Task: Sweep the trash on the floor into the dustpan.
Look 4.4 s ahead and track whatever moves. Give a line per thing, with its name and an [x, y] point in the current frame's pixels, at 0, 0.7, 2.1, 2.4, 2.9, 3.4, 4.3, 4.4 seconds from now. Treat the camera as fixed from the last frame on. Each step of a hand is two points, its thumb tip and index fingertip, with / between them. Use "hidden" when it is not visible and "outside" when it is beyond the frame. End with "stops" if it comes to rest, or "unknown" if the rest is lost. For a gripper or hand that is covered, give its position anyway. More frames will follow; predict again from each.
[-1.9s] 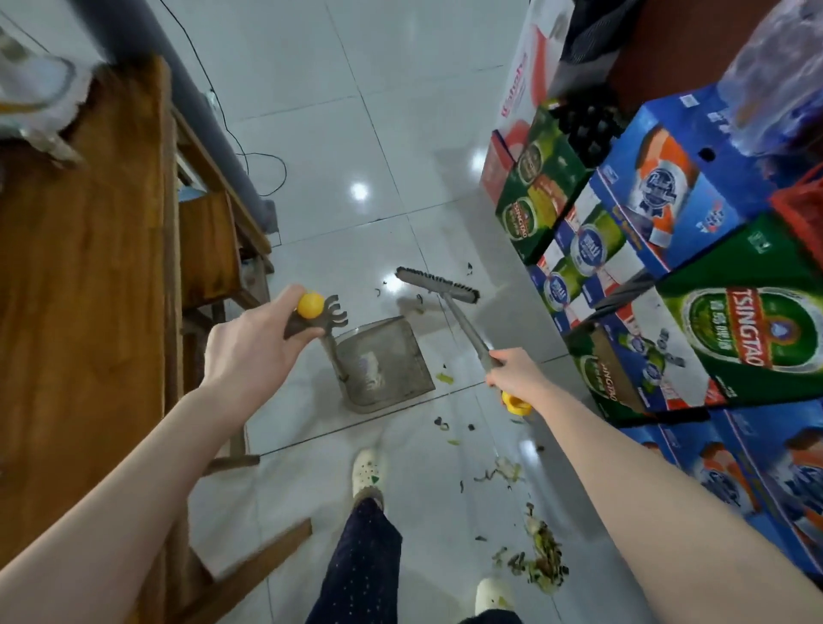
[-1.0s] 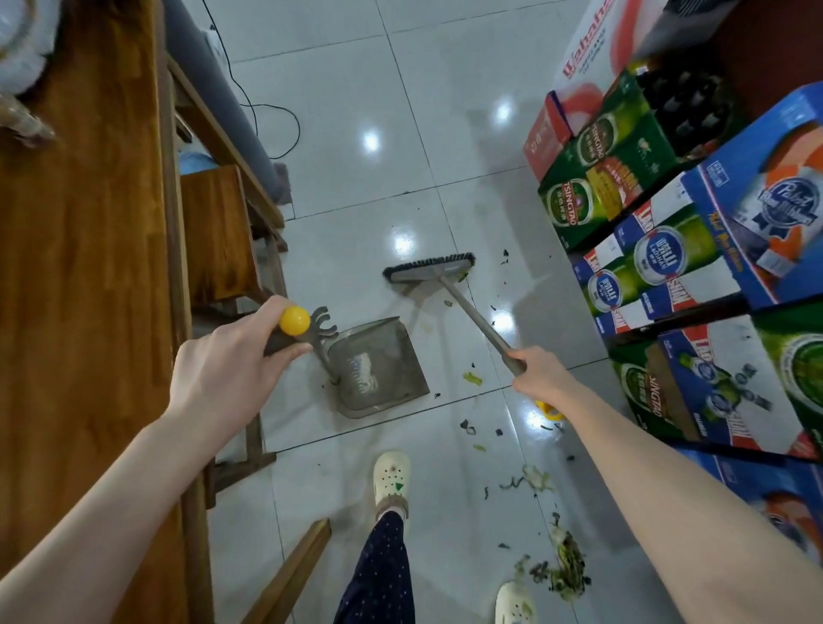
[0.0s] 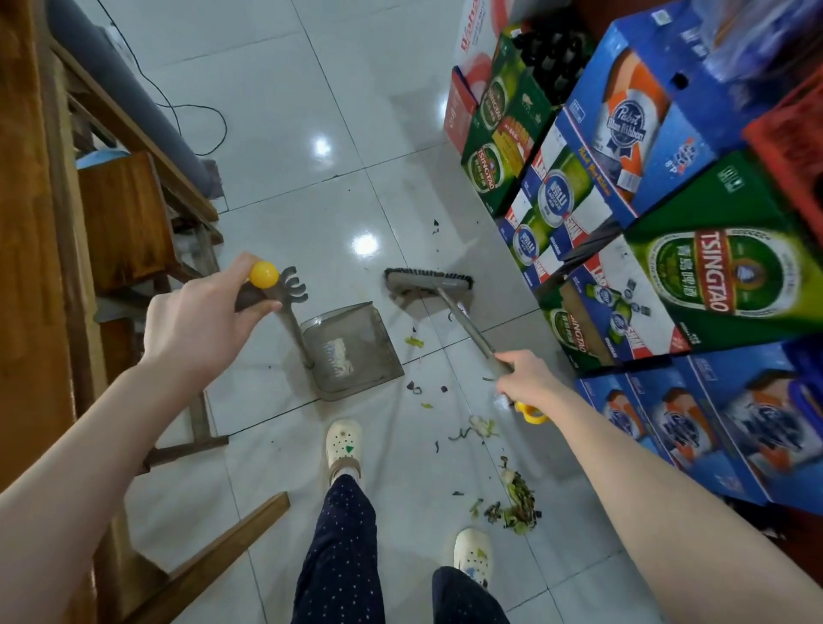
gray broom with yellow handle tip: [435, 286] [392, 263] [419, 190] [424, 219] [431, 305] [447, 307] [459, 196] [455, 198]
gray long-handled dustpan: [347, 350] [315, 313] [342, 249] [348, 241] [350, 344] [373, 399] [368, 205] [362, 206]
left hand: [279, 293]/[253, 277] [246, 280]/[222, 265] [284, 188]/[264, 174] [283, 192]/[262, 175] [275, 269]/[247, 252] [299, 302]/[271, 282] [308, 174]/[291, 155] [300, 177]/[281, 155]
right hand: [507, 385]/[498, 349] [452, 343]/[445, 319] [463, 271]/[465, 246] [458, 299]/[460, 279] [501, 403]/[489, 370] [522, 411]/[516, 371] [469, 258]/[481, 247] [459, 260]/[468, 254]

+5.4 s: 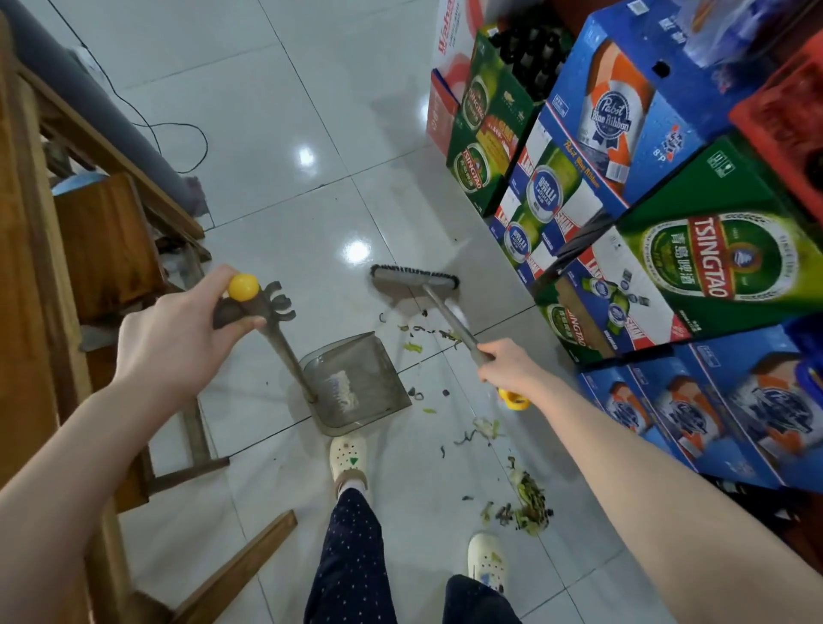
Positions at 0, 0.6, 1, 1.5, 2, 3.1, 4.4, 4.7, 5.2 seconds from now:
gray broom with yellow handle tip: [422, 282] [458, 354] [515, 415] [475, 408] [466, 527] [466, 518] [516, 499] [560, 559] [587, 517]
gray long-handled dustpan: [352, 383] [412, 453] [487, 532] [461, 610] outside outside outside outside outside
left hand: [266, 308]/[234, 295] [327, 411]/[296, 401] [378, 522]/[341, 516] [339, 593]/[304, 589] outside outside outside outside outside
right hand: [485, 376]/[480, 342] [548, 445]/[526, 410] [647, 510]/[613, 466] [581, 507]/[558, 464] outside [597, 611]/[566, 567] [615, 598]/[591, 574] outside outside

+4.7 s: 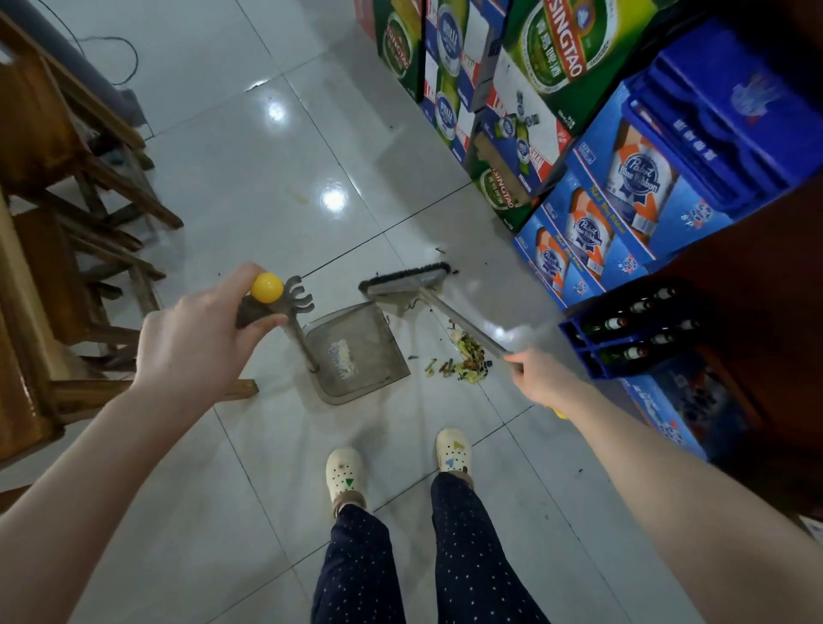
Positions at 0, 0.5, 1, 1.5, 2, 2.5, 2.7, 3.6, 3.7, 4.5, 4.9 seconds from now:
gray broom with yellow handle tip: [414, 283] [437, 249] [434, 254] [459, 340] [468, 295] [488, 299] [488, 326] [363, 331] [347, 325] [414, 360] [461, 375]
gray long-handled dustpan: [352, 352] [383, 353] [368, 346] [360, 410] [386, 444] [442, 416] [450, 424] [297, 487] [269, 489] [303, 489] [351, 499]
left hand: [286, 308]/[257, 291] [309, 301]/[279, 285] [296, 312]/[267, 295] [300, 342]/[269, 316] [319, 372]/[287, 341] [382, 352]/[356, 325] [407, 364]/[385, 339] [234, 452]/[202, 431] [206, 464]/[177, 442] [239, 449]/[212, 419] [283, 432]/[254, 399]
right hand: [515, 366]/[503, 354] [535, 350]/[524, 336] [512, 332]/[506, 320] [555, 430]/[542, 422] [527, 388]/[538, 358] [536, 385]/[535, 348] [546, 433]/[537, 396] [473, 431]/[451, 397] [457, 413]/[436, 392] [546, 451]/[515, 420] [600, 480]/[569, 443]

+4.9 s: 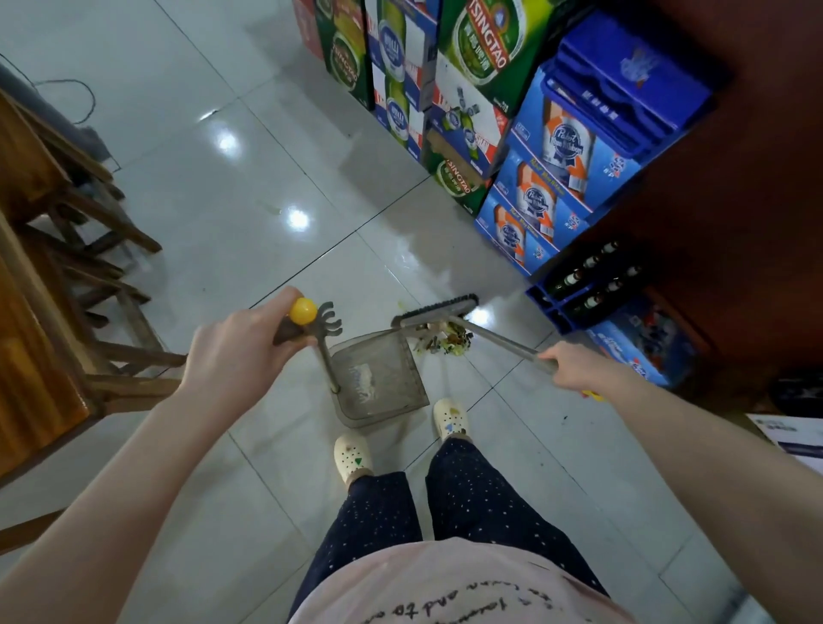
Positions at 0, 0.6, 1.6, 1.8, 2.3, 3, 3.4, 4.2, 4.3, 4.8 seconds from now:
gray broom with yellow handle tip: [445, 314] [413, 318] [369, 399] [373, 380] [391, 343] [420, 312] [390, 296] [346, 291] [362, 282] [378, 277]
gray long-handled dustpan: [375, 377] [304, 398] [233, 459] [223, 432] [253, 340] [285, 290] [279, 281] [267, 286] [263, 283] [266, 274]
pile of green vegetable scraps: [449, 335] [437, 337] [438, 337] [438, 337] [438, 337] [427, 321] [402, 313] [312, 304] [305, 295] [305, 295]
left hand: [318, 331]/[292, 311] [252, 342]/[233, 323] [193, 382]/[176, 360] [189, 345]/[174, 322] [228, 258]/[217, 238] [263, 210]/[255, 192] [266, 215]/[258, 198] [249, 219]/[239, 205] stops
right hand: [565, 370]/[538, 352] [486, 434]/[483, 398] [417, 527]/[415, 497] [397, 522]/[393, 502] [392, 473]/[402, 445] [409, 415]/[418, 398] [381, 381]/[394, 373] [360, 395]/[373, 375] [372, 385]/[386, 367] [380, 353]/[388, 344]

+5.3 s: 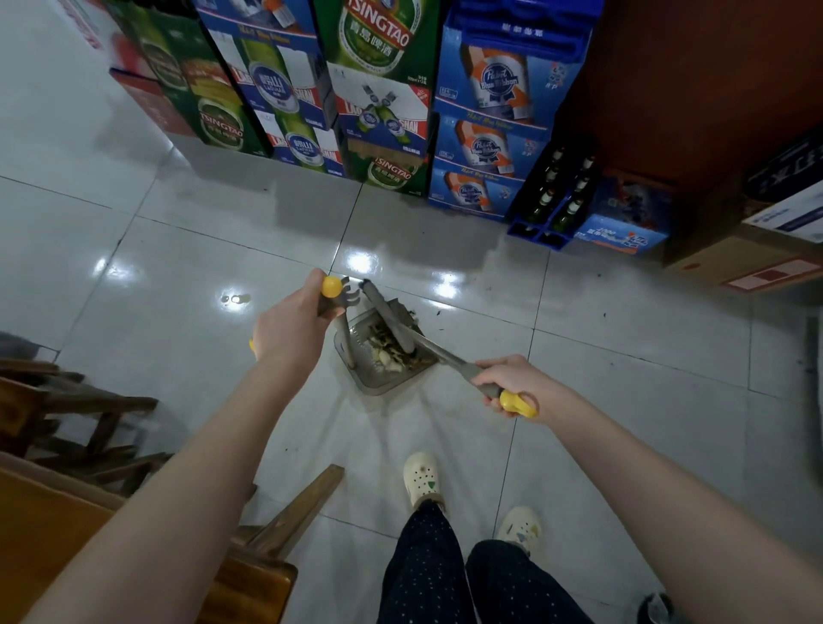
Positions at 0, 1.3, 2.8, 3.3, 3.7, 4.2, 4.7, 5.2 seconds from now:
gray broom with yellow handle tip: [396, 324] [393, 347] [407, 316] [414, 314] [389, 340] [434, 304] [400, 357] [527, 334]
gray long-handled dustpan: [383, 349] [382, 374] [377, 379] [378, 372] [389, 375] [384, 373] [389, 383] [459, 371]
pile of green vegetable scraps: [396, 347] [390, 374] [382, 377] [385, 371] [396, 376] [391, 372] [392, 388] [455, 376]
left hand: [336, 300]/[315, 292] [316, 329]/[293, 321] [304, 346]/[279, 333] [299, 346]/[273, 330] [309, 342]/[284, 329] [304, 345]/[281, 330] [306, 347]/[283, 339] [384, 312]/[365, 298]
right hand: [477, 386]/[468, 367] [491, 419]/[481, 396] [489, 372]/[480, 352] [445, 371]/[449, 361] [464, 378]/[461, 369] [481, 361]/[476, 349] [492, 397]/[483, 383] [606, 416]/[595, 385]

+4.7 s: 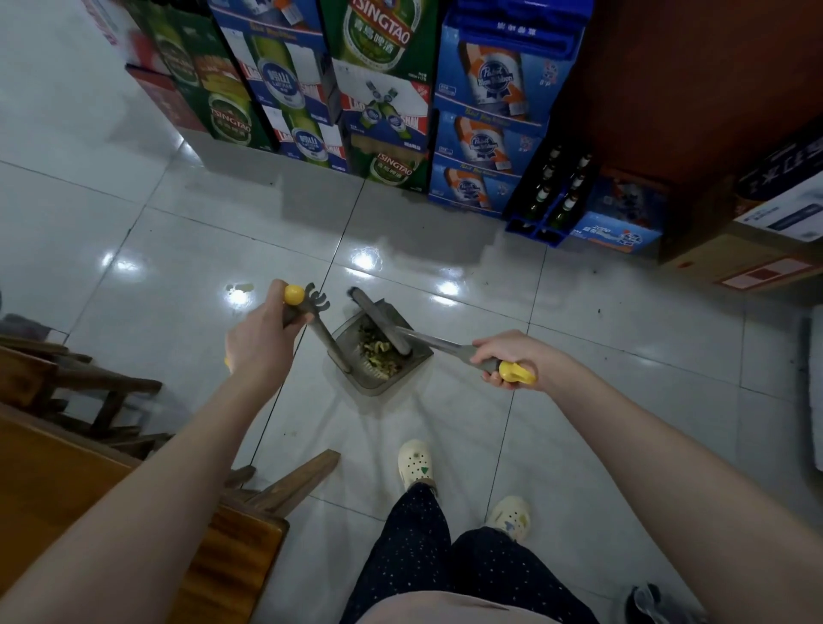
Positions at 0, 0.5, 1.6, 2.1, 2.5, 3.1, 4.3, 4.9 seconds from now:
gray broom with yellow handle tip: [390, 327] [508, 305] [682, 335] [601, 277] [559, 232] [495, 256] [614, 248] [785, 339]
gray long-handled dustpan: [378, 347] [442, 335] [645, 367] [556, 296] [508, 256] [480, 257] [567, 262] [710, 342]
pile of green vegetable scraps: [381, 352] [440, 341] [638, 367] [551, 298] [504, 259] [482, 262] [564, 265] [704, 342]
left hand: [302, 310]/[280, 302] [373, 276]/[356, 263] [582, 263]/[569, 239] [495, 232]/[483, 217] [439, 215]/[435, 203] [413, 222]/[406, 211] [525, 199]/[512, 183] [733, 241]/[726, 215]
right hand: [474, 364]/[468, 353] [579, 380]/[571, 354] [731, 438]/[726, 408] [639, 358]/[634, 339] [585, 303]/[580, 299] [561, 318]/[550, 308] [658, 350]/[658, 325] [782, 486]/[780, 453]

